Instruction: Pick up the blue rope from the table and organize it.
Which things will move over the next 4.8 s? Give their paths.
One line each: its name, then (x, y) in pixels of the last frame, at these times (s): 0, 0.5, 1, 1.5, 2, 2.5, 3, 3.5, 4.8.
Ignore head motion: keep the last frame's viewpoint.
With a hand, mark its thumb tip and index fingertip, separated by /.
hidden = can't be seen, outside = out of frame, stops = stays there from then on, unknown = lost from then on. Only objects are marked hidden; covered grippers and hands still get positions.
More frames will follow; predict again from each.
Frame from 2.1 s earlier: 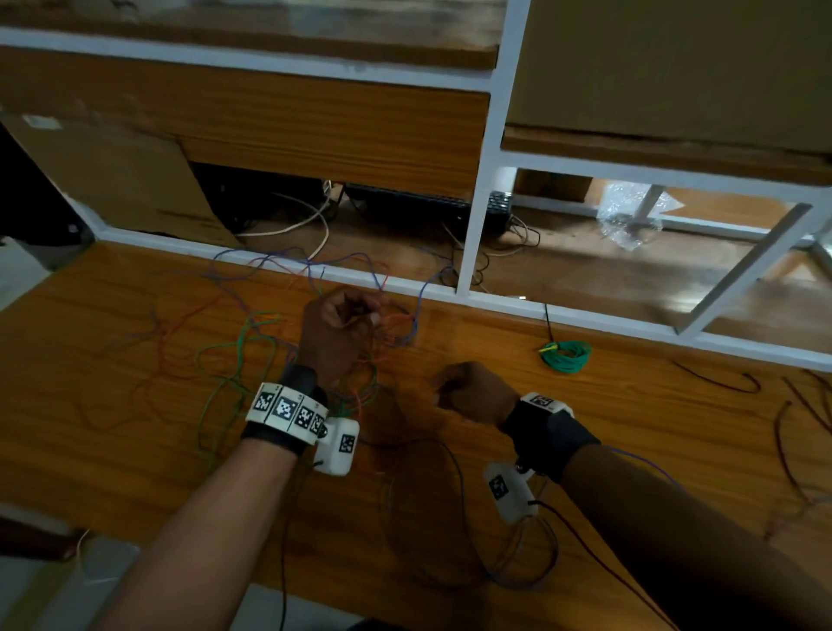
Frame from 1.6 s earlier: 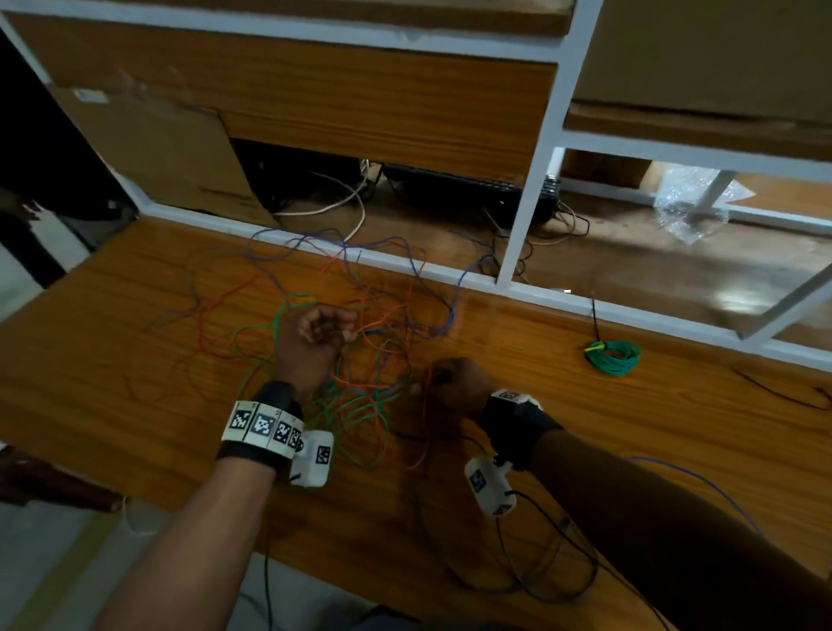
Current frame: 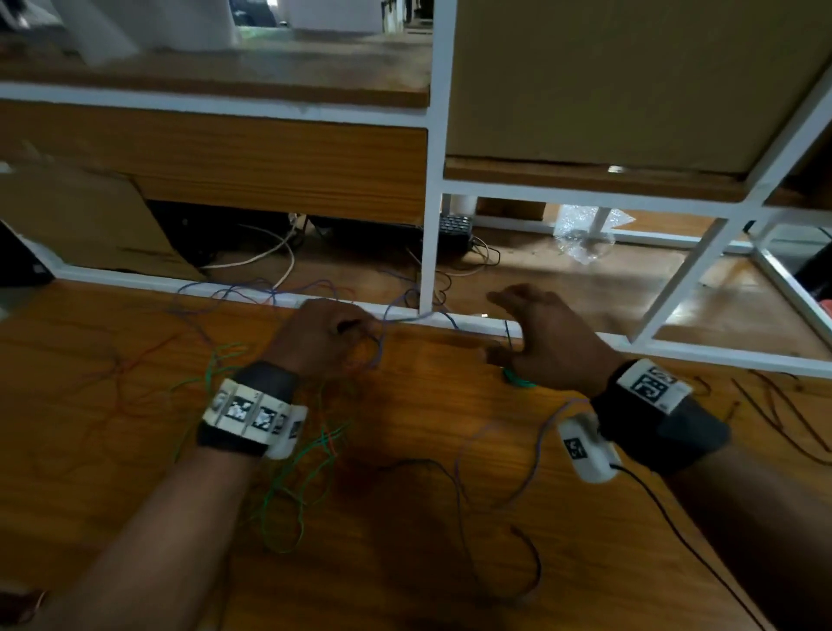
blue rope: (449, 332) (427, 295) (450, 310) (438, 345) (482, 240) (444, 363) (520, 257) (454, 397) (774, 547)
loose light green rope: (279, 455) (258, 445) (236, 433) (260, 448) (307, 475) (284, 463) (311, 489) (295, 469) (299, 477)
thin red-orange rope: (195, 364) (209, 371) (192, 370) (182, 365) (256, 355) (225, 364) (266, 355) (208, 363) (335, 365)
left hand: (374, 320)/(376, 324) (357, 333)/(363, 329) (437, 340)/(441, 313) (412, 300)/(419, 289) (324, 320)/(329, 323) (399, 289)/(410, 291) (319, 305)/(321, 314) (416, 311)/(425, 315) (779, 586)/(785, 539)
right hand: (481, 358)/(490, 302) (457, 286)/(439, 292) (467, 253)/(457, 264) (425, 320)/(429, 279) (504, 200)/(493, 221) (408, 300)/(399, 288) (564, 183)/(551, 203) (444, 325)/(425, 316) outside/(788, 622)

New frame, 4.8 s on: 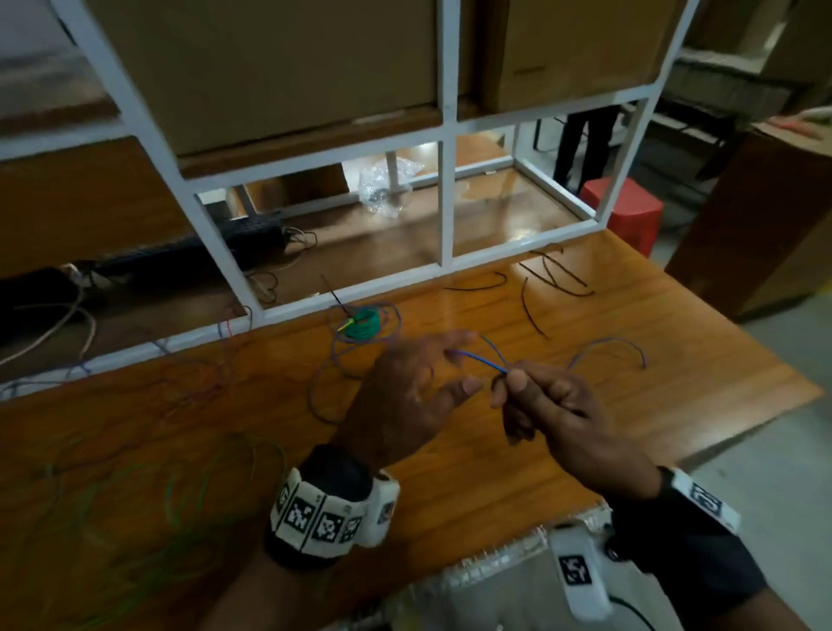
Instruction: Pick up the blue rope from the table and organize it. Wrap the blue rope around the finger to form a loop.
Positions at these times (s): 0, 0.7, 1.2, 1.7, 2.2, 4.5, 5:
blue rope: (474, 358) (504, 391) (537, 388) (702, 394) (676, 375) (692, 398) (648, 349)
left hand: (479, 381)/(479, 349) (505, 399)/(508, 418) (553, 406)/(543, 408) (671, 359)/(661, 347) (666, 408)/(637, 438) (638, 397)/(622, 390) (555, 456)/(561, 459)
right hand: (512, 369)/(498, 402) (581, 323)/(576, 358) (582, 354)/(558, 359) (722, 436)/(700, 463) (755, 307)/(732, 295) (724, 346)/(708, 350) (631, 343)/(628, 367)

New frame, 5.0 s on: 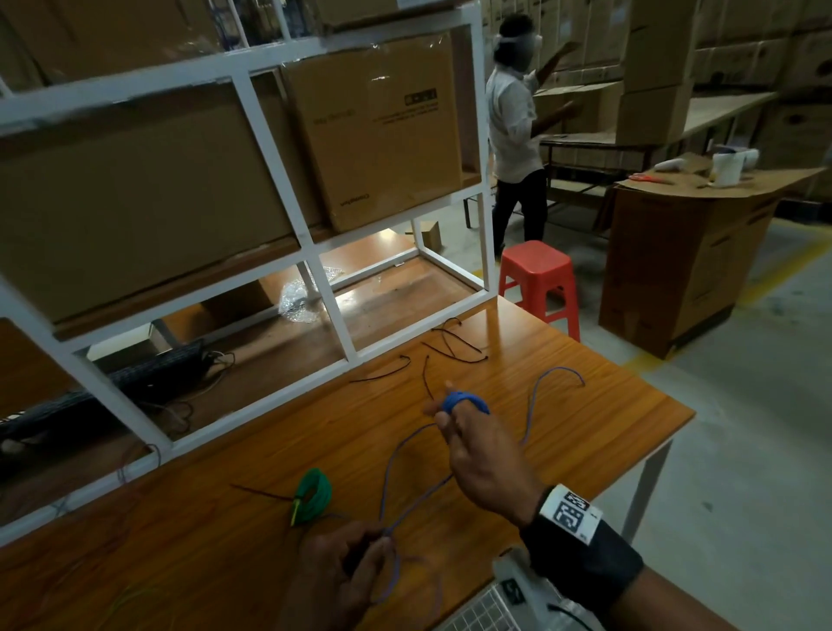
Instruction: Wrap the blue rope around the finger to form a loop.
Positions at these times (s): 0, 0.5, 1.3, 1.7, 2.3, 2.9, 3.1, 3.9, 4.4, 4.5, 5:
blue rope: (458, 416) (408, 498) (441, 438) (487, 348) (403, 527) (492, 350) (458, 413) (413, 350) (432, 408) (421, 438) (384, 405)
left hand: (390, 545)/(394, 547) (337, 437)/(351, 440) (414, 449)/(410, 452) (393, 498)/(410, 508) (356, 421)/(356, 406) (404, 476)/(400, 489) (374, 476)/(370, 489) (402, 438)/(415, 459) (345, 487)/(350, 477) (317, 476)/(322, 461) (365, 422)/(373, 420)
right hand: (440, 414)/(442, 437) (394, 476)/(383, 530) (437, 405)/(405, 401) (473, 338)/(462, 323) (395, 531)/(382, 560) (470, 343)/(456, 351) (436, 416)/(454, 443) (426, 322)/(400, 309) (429, 432)/(424, 431) (412, 460)/(422, 478) (388, 385)/(352, 389)

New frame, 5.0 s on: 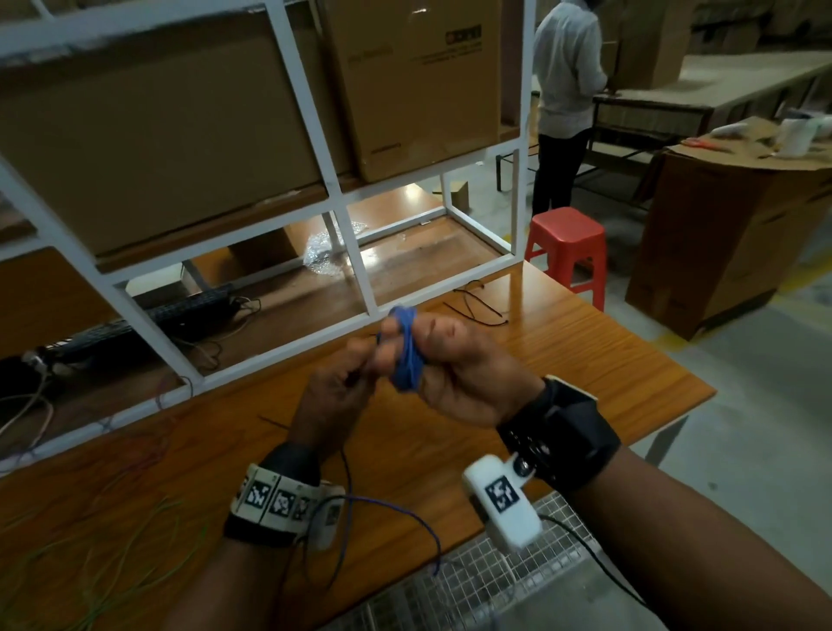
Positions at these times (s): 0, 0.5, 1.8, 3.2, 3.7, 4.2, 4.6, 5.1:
blue rope: (406, 351) (450, 345) (425, 407) (454, 389) (472, 348) (459, 386) (457, 451) (460, 335)
left hand: (385, 367)/(393, 367) (360, 430)/(362, 430) (292, 354)/(304, 349) (389, 395)/(398, 391) (385, 502)/(391, 496) (415, 395)/(417, 394) (431, 379)/(428, 381) (472, 447)/(479, 407)
right hand: (412, 330)/(377, 332) (437, 358)/(441, 375) (416, 421)/(445, 437) (452, 412)/(458, 419) (460, 363)/(462, 375) (444, 384)/(451, 407) (447, 439)/(445, 481) (439, 321)/(425, 339)

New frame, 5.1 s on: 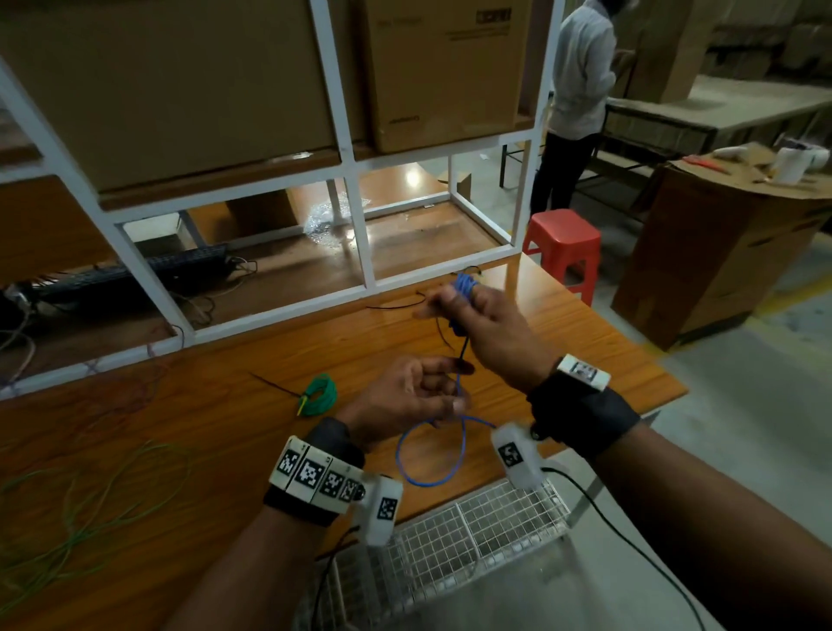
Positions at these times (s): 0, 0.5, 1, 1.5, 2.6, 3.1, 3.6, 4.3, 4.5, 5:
blue rope: (463, 302) (468, 433) (488, 342) (468, 356) (472, 329) (460, 350) (472, 370) (461, 313) (489, 315) (433, 436)
left hand: (463, 408)/(473, 373) (405, 400)/(413, 389) (358, 456)/(394, 460) (399, 353)/(393, 335) (434, 357)/(436, 340) (413, 376)/(400, 357) (397, 368)/(404, 364) (454, 357)/(457, 369) (445, 369)/(455, 369) (413, 383)/(412, 367)
right hand: (445, 286)/(429, 304) (441, 420)/(463, 447) (466, 352)/(479, 366) (450, 376)/(464, 380) (483, 301)/(457, 301) (440, 366)/(450, 381) (464, 398)/(466, 395) (464, 293)/(443, 290) (479, 301)/(454, 302) (416, 420)/(416, 451)

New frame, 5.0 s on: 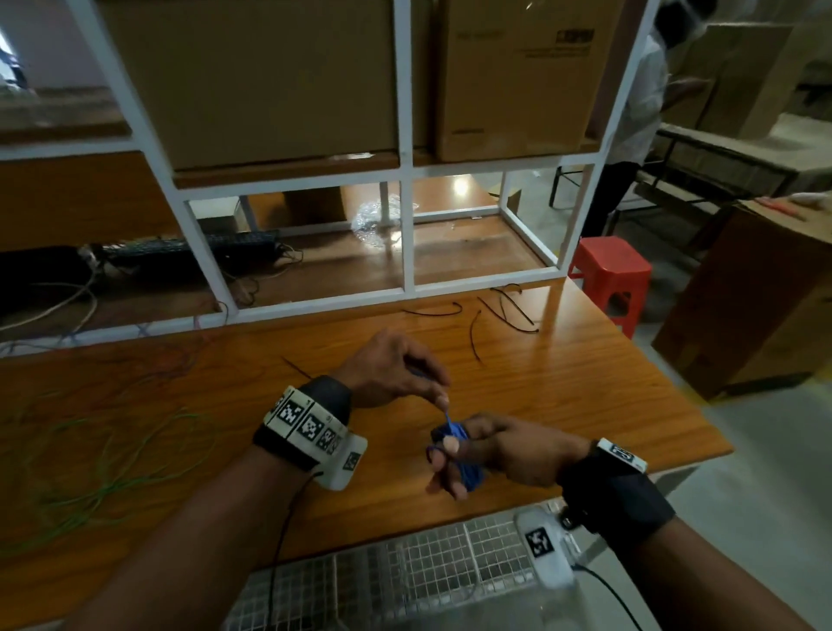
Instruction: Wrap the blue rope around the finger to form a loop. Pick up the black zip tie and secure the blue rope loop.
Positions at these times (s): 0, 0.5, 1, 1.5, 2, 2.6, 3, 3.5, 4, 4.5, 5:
blue rope: (458, 454) (481, 359) (467, 416) (477, 422) (472, 404) (450, 410) (386, 370) (364, 321) (372, 305) (356, 315) (331, 328)
black zip tie: (435, 314) (435, 314) (435, 314) (435, 314) (435, 314) (435, 314) (435, 314) (426, 312) (427, 323) (391, 312) (373, 337)
left hand: (444, 396)/(445, 380) (468, 397)/(470, 407) (484, 436)/(481, 353) (477, 395)/(484, 379) (476, 378)/(470, 366) (439, 370)/(439, 380) (382, 353)/(387, 358) (352, 314)/(355, 313) (362, 296)/(363, 302) (347, 307)/(344, 311) (322, 319)/(314, 326)
right hand: (443, 435)/(438, 466) (476, 338)/(456, 356) (467, 374)/(439, 416) (470, 379)/(450, 406) (481, 354)/(481, 382) (456, 392)/(452, 376) (390, 357)/(393, 327) (437, 298)/(437, 304) (442, 317)/(442, 313) (404, 298)/(404, 298) (379, 331)/(378, 327)

